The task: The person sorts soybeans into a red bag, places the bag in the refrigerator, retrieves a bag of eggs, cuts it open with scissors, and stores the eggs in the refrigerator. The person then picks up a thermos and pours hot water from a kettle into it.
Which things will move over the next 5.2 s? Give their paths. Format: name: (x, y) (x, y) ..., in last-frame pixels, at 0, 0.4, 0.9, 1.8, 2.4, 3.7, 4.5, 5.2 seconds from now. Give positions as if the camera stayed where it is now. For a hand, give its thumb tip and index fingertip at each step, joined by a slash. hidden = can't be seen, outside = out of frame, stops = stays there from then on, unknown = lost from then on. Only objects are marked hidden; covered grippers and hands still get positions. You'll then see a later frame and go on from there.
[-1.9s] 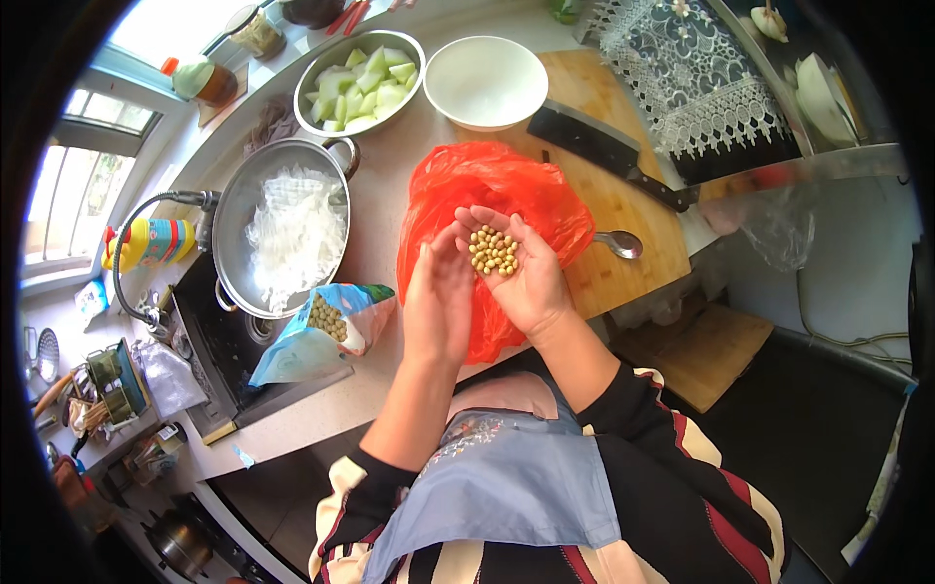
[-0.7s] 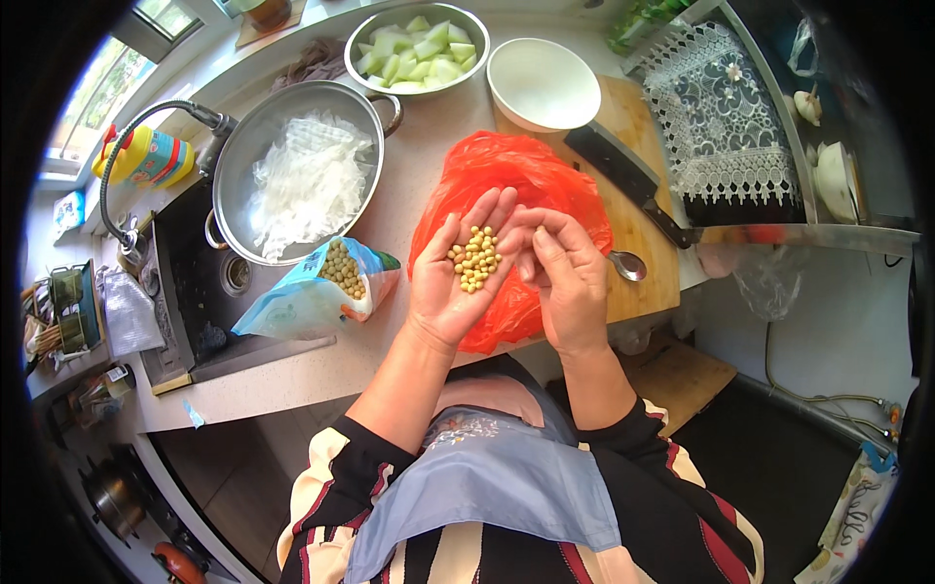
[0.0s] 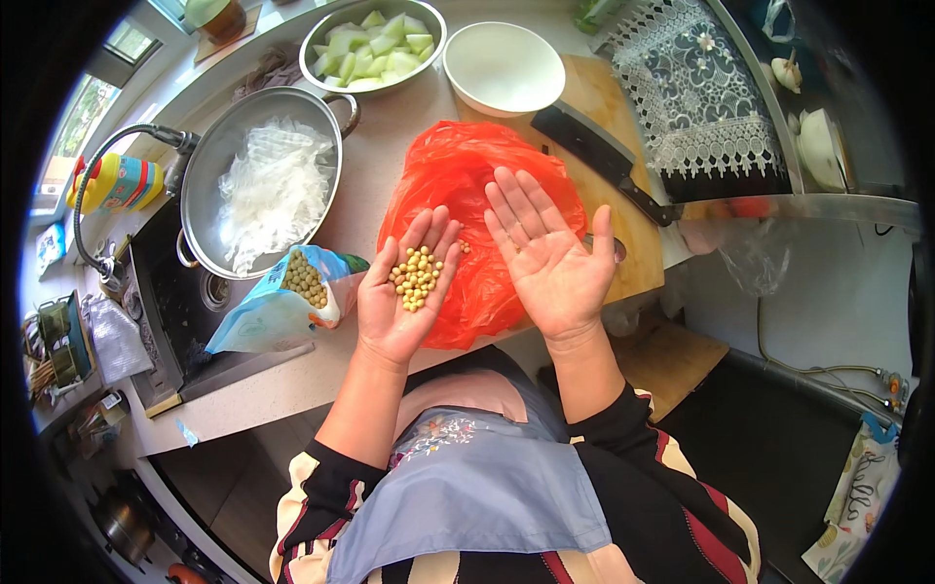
handful of soybeans: (425, 270) (418, 278) (422, 275) (379, 273) (452, 300) (306, 249) (286, 295) hidden
right hand: (608, 201)/(520, 173) (617, 207)/(533, 177) (513, 228)/(509, 191) (482, 207)/(421, 192) (480, 233)/(425, 219) (317, 166)/(310, 232) (301, 206)/(293, 266) (384, 189)/(341, 251)

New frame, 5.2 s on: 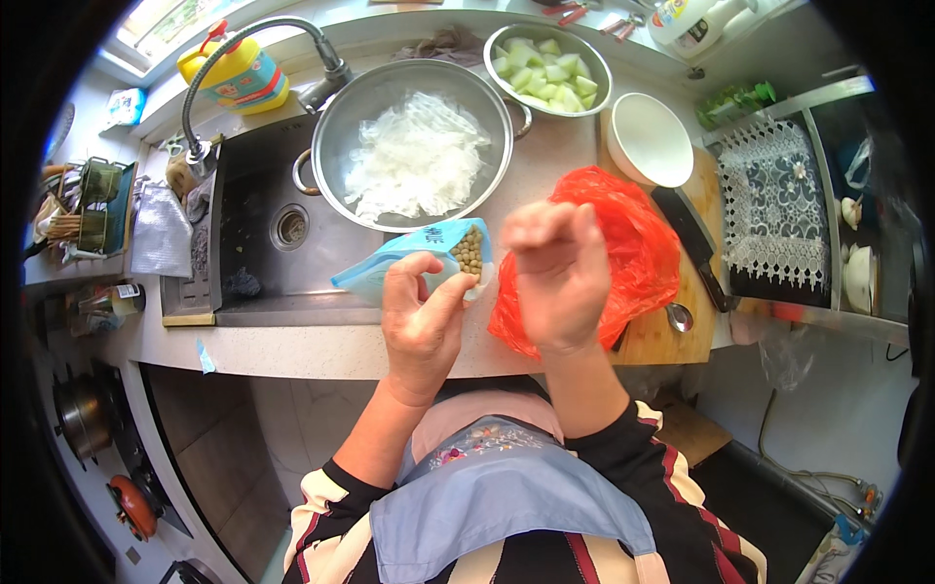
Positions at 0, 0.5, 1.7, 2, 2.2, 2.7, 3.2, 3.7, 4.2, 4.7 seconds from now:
handful of soybeans: hidden (574, 275) (574, 275) (574, 275) (544, 311) (550, 302) (543, 303) (519, 336) (522, 331) (543, 325)
left hand: (455, 300)/(465, 278) (439, 325)/(453, 312) (554, 303)/(558, 300) (522, 289)/(538, 299) (517, 289)/(533, 298) (522, 278)/(542, 288) (518, 278)/(541, 286) (485, 312)/(505, 323) (492, 306)/(513, 315) (514, 297)/(523, 314)
right hand: (601, 209)/(550, 242) (474, 245)/(472, 239) (576, 280)/(579, 273) (561, 279)/(570, 266) (546, 279)/(553, 256) (555, 296)/(551, 284) (560, 261)/(562, 254) (537, 291)/(539, 286) (532, 312)/(530, 301) (550, 270)/(558, 258)

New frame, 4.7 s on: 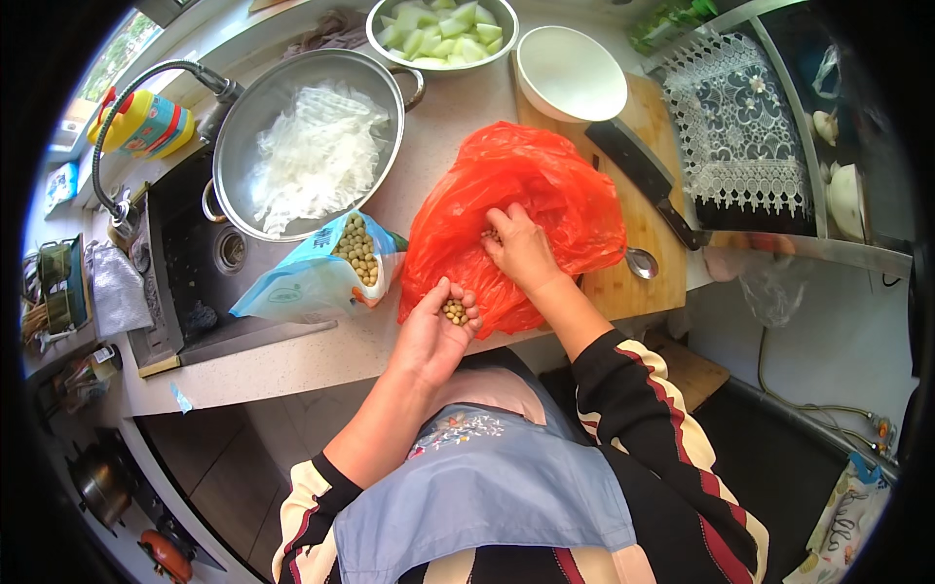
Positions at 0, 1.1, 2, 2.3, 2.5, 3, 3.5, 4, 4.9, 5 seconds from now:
handful of soybeans: (454, 311) (458, 301) (465, 294) (464, 297) (462, 297) (468, 288) (458, 289) (458, 288) (459, 296) (462, 295)
left hand: (443, 276)/(455, 293) (448, 268)/(460, 283) (453, 262)/(470, 272) (453, 265)/(467, 279) (452, 265)/(465, 278) (453, 257)/(477, 262) (445, 258)/(465, 263) (446, 258)/(467, 263) stops
right hand: (487, 237)/(493, 222) (495, 255)/(495, 241) (499, 269)/(497, 256) (513, 238)/(514, 227) (505, 238)/(508, 232) (494, 268)/(493, 259) (497, 229)/(495, 222) (499, 233)/(498, 227) (497, 231)/(501, 229) (495, 245)/(499, 242)

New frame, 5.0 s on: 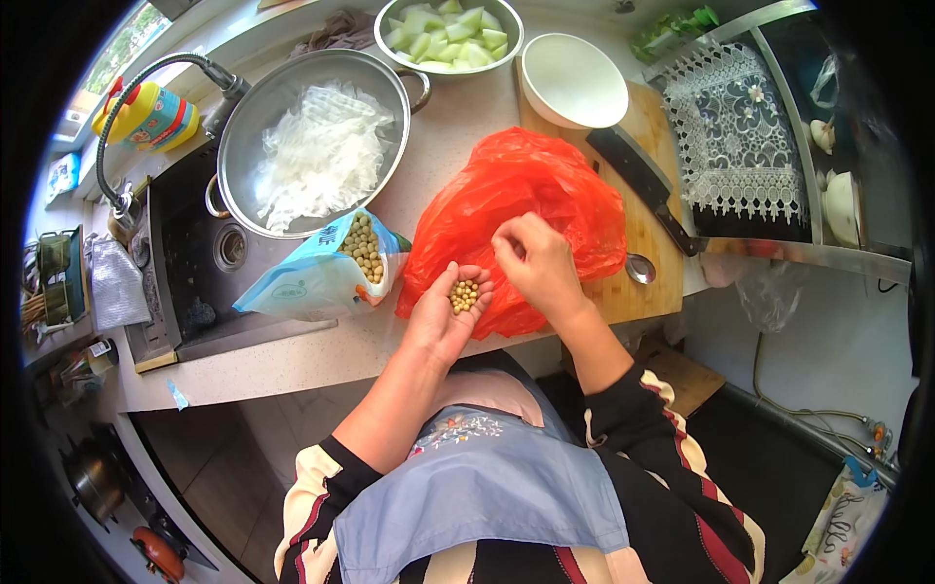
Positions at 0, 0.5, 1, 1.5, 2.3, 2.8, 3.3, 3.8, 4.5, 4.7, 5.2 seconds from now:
handful of soybeans: (465, 296) (462, 296) (462, 297) (466, 298) (467, 296) (474, 296) (471, 306) (469, 298) (486, 283) (474, 288) (471, 243)
left hand: (452, 260)/(470, 272) (449, 261)/(464, 274) (450, 262)/(466, 275) (456, 262)/(471, 278) (456, 262)/(472, 273) (462, 261)/(486, 269) (460, 268)/(481, 282) (456, 259)/(486, 267) (342, 360)/(430, 188) (389, 347)/(416, 177) (274, 312)/(268, 241)
right hand: (498, 248)/(502, 245) (504, 248)/(501, 245) (519, 239)/(520, 237) (509, 228)/(511, 220) (512, 229)/(511, 227) (510, 286)/(510, 279) (527, 232)/(526, 229) (510, 276)/(522, 280) (509, 219)/(445, 200) (505, 220)/(443, 200) (490, 183)/(464, 202)

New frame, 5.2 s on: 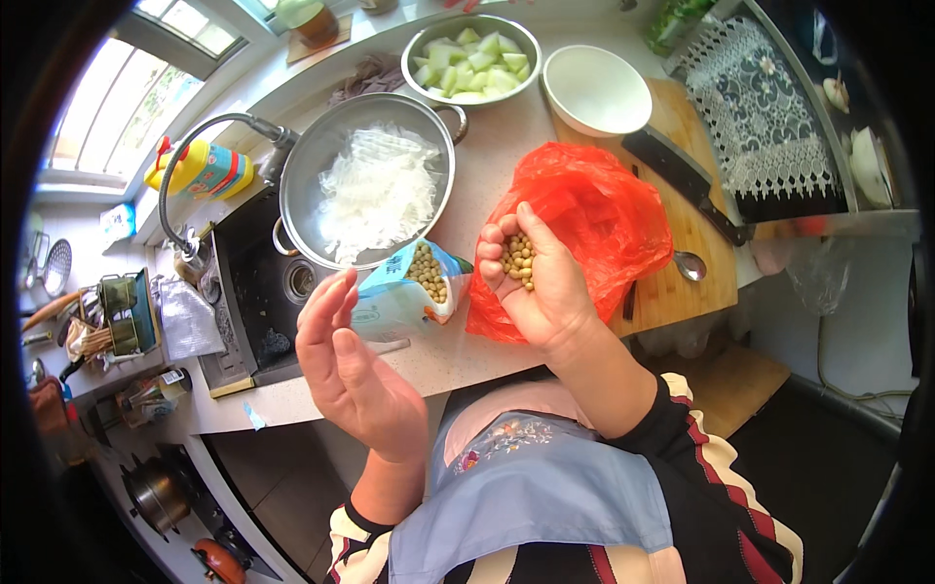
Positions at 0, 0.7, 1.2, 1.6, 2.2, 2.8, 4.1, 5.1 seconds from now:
blue soybean pouch: (409, 288) (396, 281) (396, 284) (393, 283) (395, 283) (396, 283) (404, 299) (387, 298)
handful of soybeans: (519, 260) (438, 235) (430, 249) (413, 283) hidden hidden hidden hidden
left hand: (350, 330)/(341, 274) (414, 298)/(415, 296) (413, 298)/(413, 297) (415, 297)/(414, 294) (416, 292)/(415, 282) (415, 294)/(413, 290) (355, 321)/(347, 315) (365, 320)/(354, 299)
right hand: (528, 203)/(506, 224) (447, 176)/(436, 221) (437, 185)/(437, 238) (434, 199)/(424, 248) (436, 230)/(415, 263) (444, 239)/(403, 254) (496, 222)/(482, 205) (425, 282)/(427, 269)

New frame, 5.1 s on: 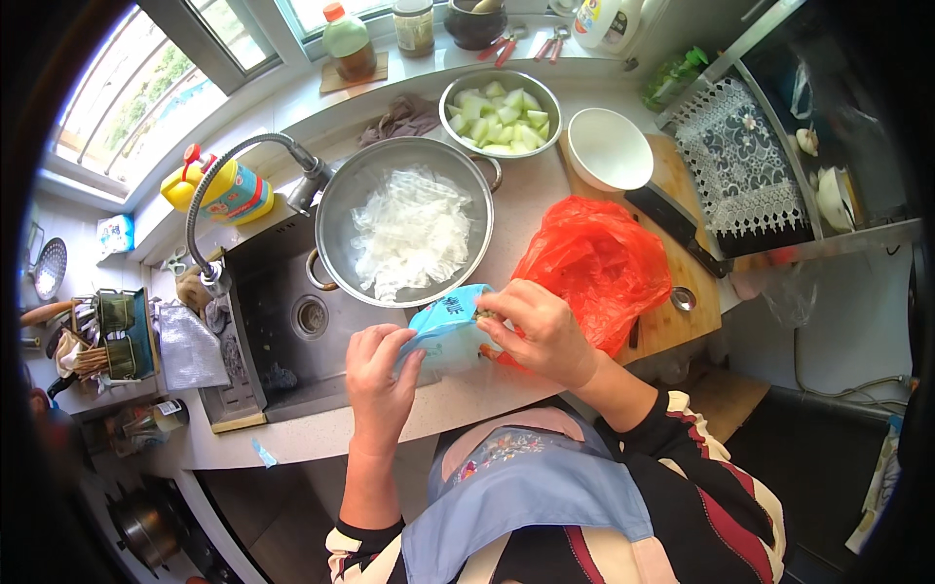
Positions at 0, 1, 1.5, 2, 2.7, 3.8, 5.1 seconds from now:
blue soybean pouch: (446, 333) (428, 354) (532, 479) outside outside outside outside
dark left refrigerator door: hidden hidden (807, 573) (807, 573) (807, 573) (807, 573) outside
left hand: (419, 354)/(413, 333) (414, 358)/(408, 335) (480, 477)/(487, 471) outside outside outside outside
right hand: (492, 317)/(496, 306) (456, 351)/(469, 353) (526, 505)/(535, 498) outside (683, 561)/(684, 556) outside outside

